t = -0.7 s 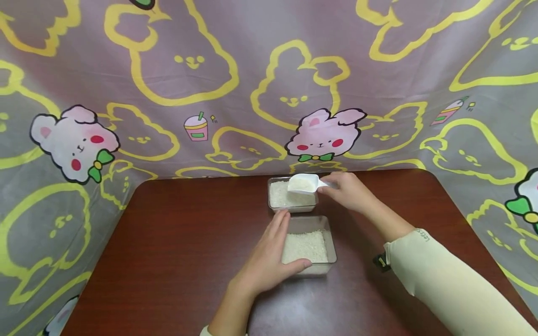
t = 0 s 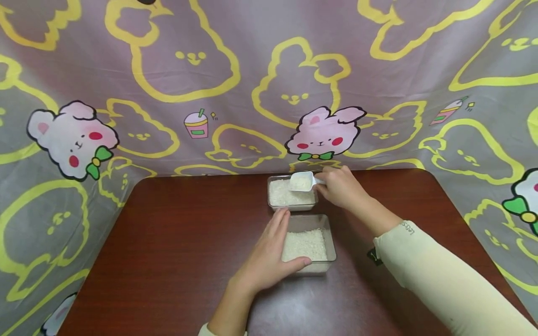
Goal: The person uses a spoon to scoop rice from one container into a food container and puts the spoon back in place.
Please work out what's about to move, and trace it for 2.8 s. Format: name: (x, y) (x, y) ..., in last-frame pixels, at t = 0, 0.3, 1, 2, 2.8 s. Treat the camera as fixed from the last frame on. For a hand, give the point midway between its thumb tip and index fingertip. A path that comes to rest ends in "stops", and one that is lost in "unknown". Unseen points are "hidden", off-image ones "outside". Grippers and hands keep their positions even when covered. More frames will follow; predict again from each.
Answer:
white plastic scoop: (304, 181) (308, 180) (313, 178) (327, 189) (298, 240)
right hand: (315, 184) (320, 184) (327, 176) (343, 195) (313, 247)

